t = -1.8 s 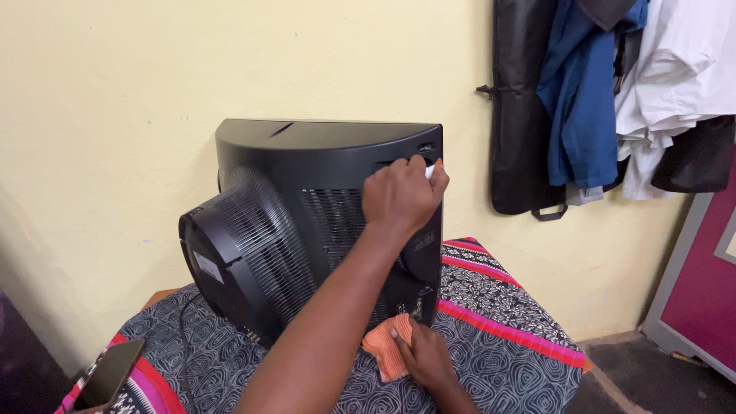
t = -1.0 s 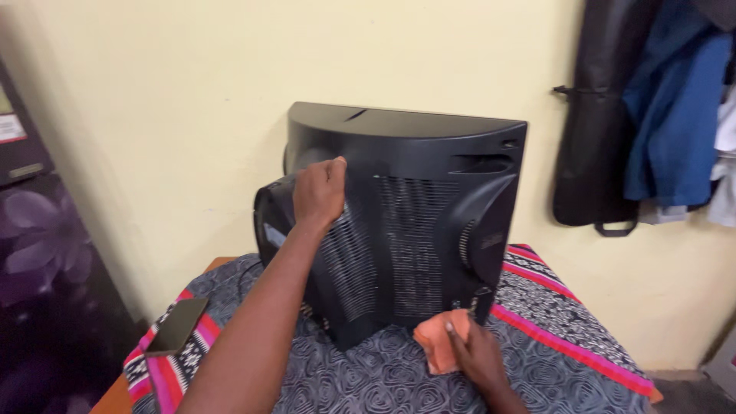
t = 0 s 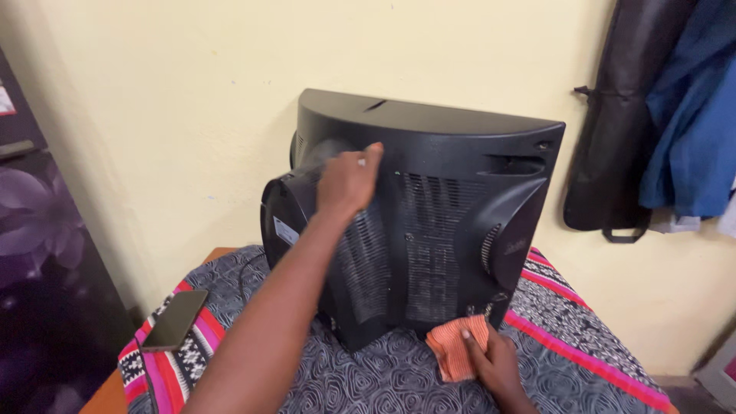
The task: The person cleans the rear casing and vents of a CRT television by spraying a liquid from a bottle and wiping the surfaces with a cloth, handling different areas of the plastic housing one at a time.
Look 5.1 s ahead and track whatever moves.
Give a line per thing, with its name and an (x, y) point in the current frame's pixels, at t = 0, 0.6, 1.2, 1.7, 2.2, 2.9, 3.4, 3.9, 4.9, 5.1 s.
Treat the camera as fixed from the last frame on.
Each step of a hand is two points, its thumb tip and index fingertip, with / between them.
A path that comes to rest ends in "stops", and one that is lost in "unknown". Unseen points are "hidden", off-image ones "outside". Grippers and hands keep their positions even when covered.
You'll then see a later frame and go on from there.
small white spray bottle: (361, 163) (305, 142) (311, 142) (307, 137) (312, 136) (310, 142) (311, 140) (311, 141) (312, 143) (314, 146)
orange cleaning cloth: (458, 346) (461, 353) (454, 221) (338, 139) (353, 136) (359, 145) (368, 142) (385, 158) (364, 139) (369, 152)
left hand: (376, 145)/(370, 169) (317, 117)/(319, 153) (297, 121)/(316, 159) (290, 117)/(314, 153) (296, 116)/(318, 146) (297, 118)/(314, 149) (320, 129)/(311, 146) stops
right hand: (467, 333)/(468, 329) (460, 347)/(459, 331) (459, 210)/(463, 196) (341, 135)/(327, 128) (349, 168)/(333, 142) (348, 178)/(336, 144) (351, 172)/(343, 132) (370, 197)/(360, 151) (337, 164)/(341, 125) (347, 182)/(347, 140)

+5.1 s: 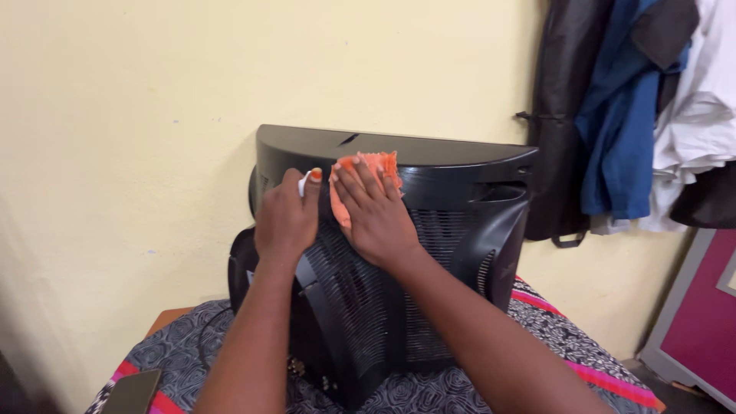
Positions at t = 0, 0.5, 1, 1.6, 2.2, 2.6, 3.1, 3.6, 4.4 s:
orange cleaning cloth: (363, 185) (447, 193) (528, 166) (509, 172) (494, 180) (442, 194) (495, 165) (434, 210) (402, 199)
right hand: (341, 221)/(337, 174) (424, 226)/(421, 179) (505, 168)/(547, 139) (477, 194)/(502, 147) (463, 205)/(474, 157) (417, 232)/(412, 182) (454, 174)/(488, 136) (418, 244)/(406, 198) (387, 235)/(371, 191)

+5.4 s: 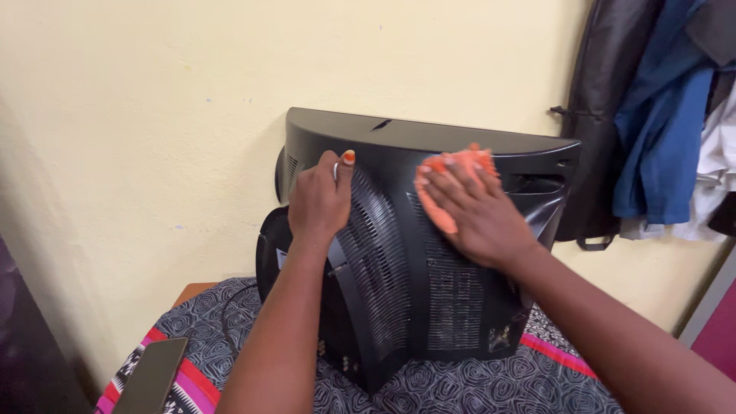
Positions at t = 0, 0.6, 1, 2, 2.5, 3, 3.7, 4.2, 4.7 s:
small white spray bottle: (336, 171) (336, 172) (336, 173) (329, 175) (350, 136) (349, 134) (346, 135) (338, 133) (358, 138)
orange cleaning cloth: (454, 185) (485, 166) (379, 154) (541, 178) (563, 186) stops
left hand: (352, 153)/(338, 176) (353, 155)/(339, 177) (350, 156)/(338, 178) (345, 158)/(329, 177) (363, 126)/(354, 132) (361, 137)/(356, 110) (350, 139)/(349, 112) (344, 140)/(338, 115) (361, 145)/(363, 119)
right hand: (441, 223)/(425, 178) (446, 193)/(456, 145) (347, 185)/(350, 146) (506, 203)/(522, 153) (522, 205)/(553, 164) stops

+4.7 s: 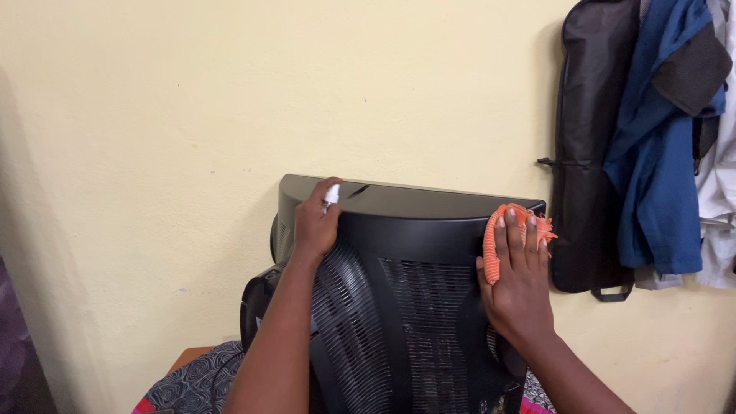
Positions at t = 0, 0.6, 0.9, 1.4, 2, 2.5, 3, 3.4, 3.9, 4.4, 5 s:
small white spray bottle: (331, 198) (325, 197) (337, 200) (344, 203) (406, 195) (451, 189) (496, 176) (327, 218) (304, 234) stops
orange cleaning cloth: (515, 238) (514, 239) (514, 240) (514, 240) (517, 246) (518, 248) (520, 249) (520, 241) (522, 202) (493, 209) (434, 205)
left hand: (333, 204)/(335, 180) (331, 203)/(331, 181) (343, 208)/(344, 185) (347, 212)/(352, 188) (409, 204)/(413, 178) (455, 197)/(459, 174) (495, 187)/(506, 156) (330, 228)/(324, 201) (310, 242)/(301, 219) stops
right hand: (479, 261)/(502, 219) (479, 263)/(501, 220) (479, 263)/(500, 221) (477, 264)/(501, 222) (482, 270)/(505, 226) (484, 270)/(506, 228) (487, 271)/(509, 228) (487, 261)/(511, 219) (489, 200)/(495, 207) (471, 210)/(467, 208) (408, 214)/(414, 213)

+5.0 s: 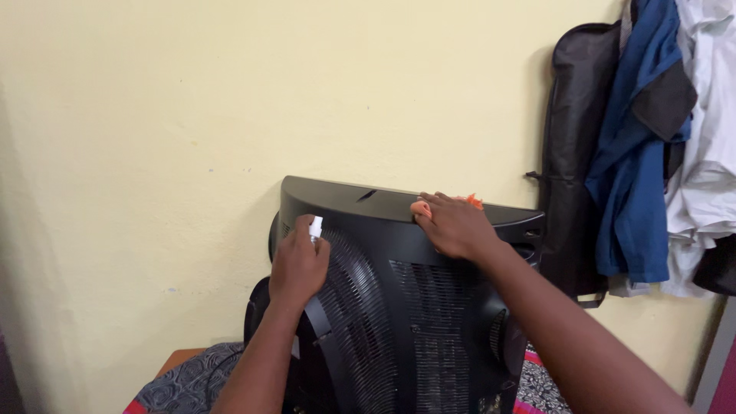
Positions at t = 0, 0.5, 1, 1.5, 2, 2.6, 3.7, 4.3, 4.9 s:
orange cleaning cloth: (443, 207) (456, 196) (409, 208) (407, 191) (370, 211) (372, 184) (487, 219) (474, 201) (364, 185)
right hand: (419, 215)/(422, 215) (432, 191)/(443, 206) (390, 211)/(402, 219) (393, 188)/(397, 200) (351, 216)/(350, 214) (354, 179)/(365, 203) (474, 228)/(466, 205) (450, 191)/(465, 218) (344, 177)/(356, 204)

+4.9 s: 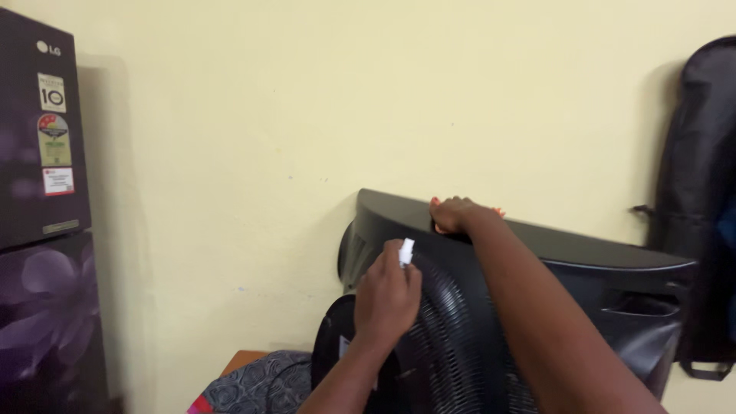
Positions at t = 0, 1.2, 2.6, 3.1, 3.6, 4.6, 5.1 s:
small white spray bottle: (406, 253) (396, 257) (450, 207) (472, 213) (488, 225) (468, 234) (395, 259)
orange cleaning cloth: (458, 213) (528, 242) (630, 270) (636, 276) (669, 294) outside (656, 246)
left hand: (410, 264)/(399, 244) (404, 265)/(388, 242) (455, 214)/(459, 196) (479, 224)/(483, 200) (493, 235)/(496, 210) (472, 248)/(468, 207) (403, 269)/(389, 249)
right hand: (436, 202)/(445, 232) (497, 235)/(519, 264) (605, 264)/(610, 275) (613, 272)/(606, 271) (648, 320)/(643, 266) outside/(729, 293) (646, 245)/(648, 262)

